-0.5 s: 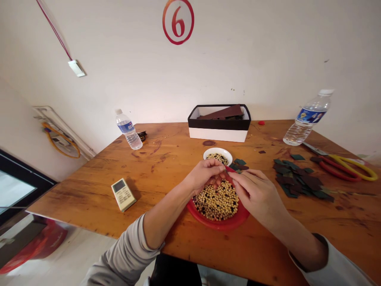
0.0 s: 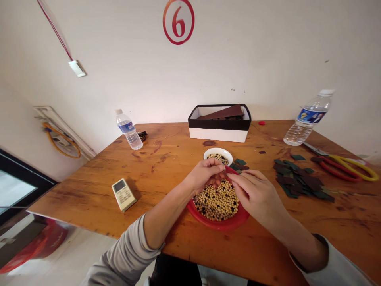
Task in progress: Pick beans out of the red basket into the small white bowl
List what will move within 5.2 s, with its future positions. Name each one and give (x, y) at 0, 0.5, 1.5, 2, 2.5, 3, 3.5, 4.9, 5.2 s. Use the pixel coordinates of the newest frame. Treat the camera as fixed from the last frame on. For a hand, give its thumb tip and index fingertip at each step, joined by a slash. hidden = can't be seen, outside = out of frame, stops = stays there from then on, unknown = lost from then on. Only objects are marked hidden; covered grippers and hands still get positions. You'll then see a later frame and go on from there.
small dark sandpaper piece: (227, 174) (227, 173) (227, 180) (226, 185) (227, 188) (227, 189) (223, 174) (229, 180) (229, 172)
left hand: (227, 167)/(222, 170) (225, 167)/(222, 169) (225, 169)/(223, 172) (227, 171)/(224, 172) (227, 175)/(225, 176) (227, 174)/(225, 175) (224, 174)/(224, 173) (219, 188)/(221, 192) (225, 177)/(223, 176)
right hand: (237, 179)/(225, 177) (237, 179)/(227, 177) (235, 183)/(226, 184) (233, 185)/(227, 187) (233, 187)/(227, 189) (231, 190)/(226, 192) (236, 179)/(223, 176) (239, 181)/(227, 180) (239, 178)/(228, 175)

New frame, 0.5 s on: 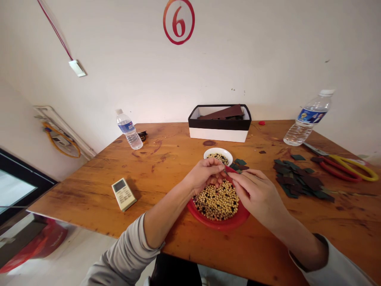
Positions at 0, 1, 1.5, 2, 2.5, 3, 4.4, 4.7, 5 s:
small dark sandpaper piece: (227, 173) (227, 180) (226, 185) (227, 187) (228, 189) (223, 174) (229, 180) (229, 172) (228, 172)
left hand: (225, 167)/(222, 168) (225, 169)/(223, 171) (227, 171)/(225, 172) (227, 175)/(225, 176) (228, 174)/(225, 175) (224, 173)/(224, 173) (219, 188)/(221, 192) (225, 177)/(223, 175) (230, 179)/(227, 178)
right hand: (237, 179)/(227, 176) (235, 182)/(227, 184) (234, 185)/(227, 187) (233, 186)/(227, 189) (231, 190)/(226, 192) (236, 179)/(224, 176) (239, 180)/(228, 180) (240, 178)/(228, 175) (239, 178)/(227, 175)

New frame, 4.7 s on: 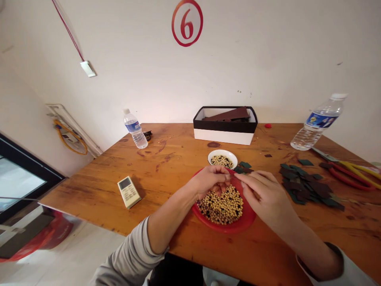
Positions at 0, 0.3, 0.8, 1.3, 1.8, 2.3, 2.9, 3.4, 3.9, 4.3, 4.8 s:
left hand: (230, 179)/(228, 178) (234, 181)/(231, 181) (237, 184)/(237, 190) (225, 162)/(228, 168) (221, 184)/(232, 170) (226, 179)/(235, 169) (226, 165)/(234, 165) (228, 167)/(236, 170) (220, 192)/(220, 197) (229, 174)/(229, 176) (238, 179)/(234, 184)
right hand: (245, 181)/(233, 178) (245, 181)/(232, 178) (245, 181)/(232, 178) (246, 179)/(235, 176) (247, 180)/(236, 176) (242, 184)/(230, 181) (238, 185)/(227, 184) (238, 186)/(227, 187) (242, 182)/(232, 180) (244, 183)/(231, 177) (245, 181)/(231, 175)

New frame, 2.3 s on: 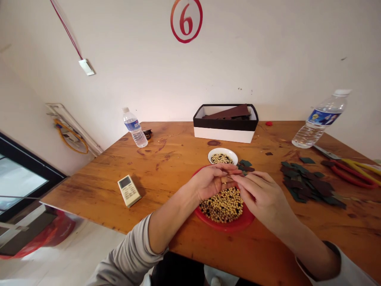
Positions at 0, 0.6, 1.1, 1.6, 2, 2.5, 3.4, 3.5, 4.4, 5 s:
red plastic basket: (224, 199) (224, 199) (224, 199) (224, 199) (224, 199) (224, 199) (224, 199) (223, 197) (223, 206) (223, 208)
small dark sandpaper piece: (230, 176) hidden hidden hidden (232, 174) (235, 175) (238, 174) (241, 172) (245, 173) (249, 177)
left hand: (226, 177)/(235, 168) (226, 163)/(234, 164) (229, 166)/(236, 168) (220, 191)/(221, 195) (229, 172)/(229, 174) (238, 178)/(235, 182) (210, 160)/(212, 161) (209, 165)/(210, 163) (210, 173)/(212, 175) (212, 175)/(214, 179)
right hand: (243, 182)/(230, 180) (239, 183)/(227, 183) (238, 184)/(228, 186) (242, 180)/(233, 179) (244, 181)/(231, 175) (245, 180)/(231, 174) (247, 178)/(237, 174) (250, 177)/(241, 173) (253, 176)/(244, 174) (313, 157)/(308, 150)

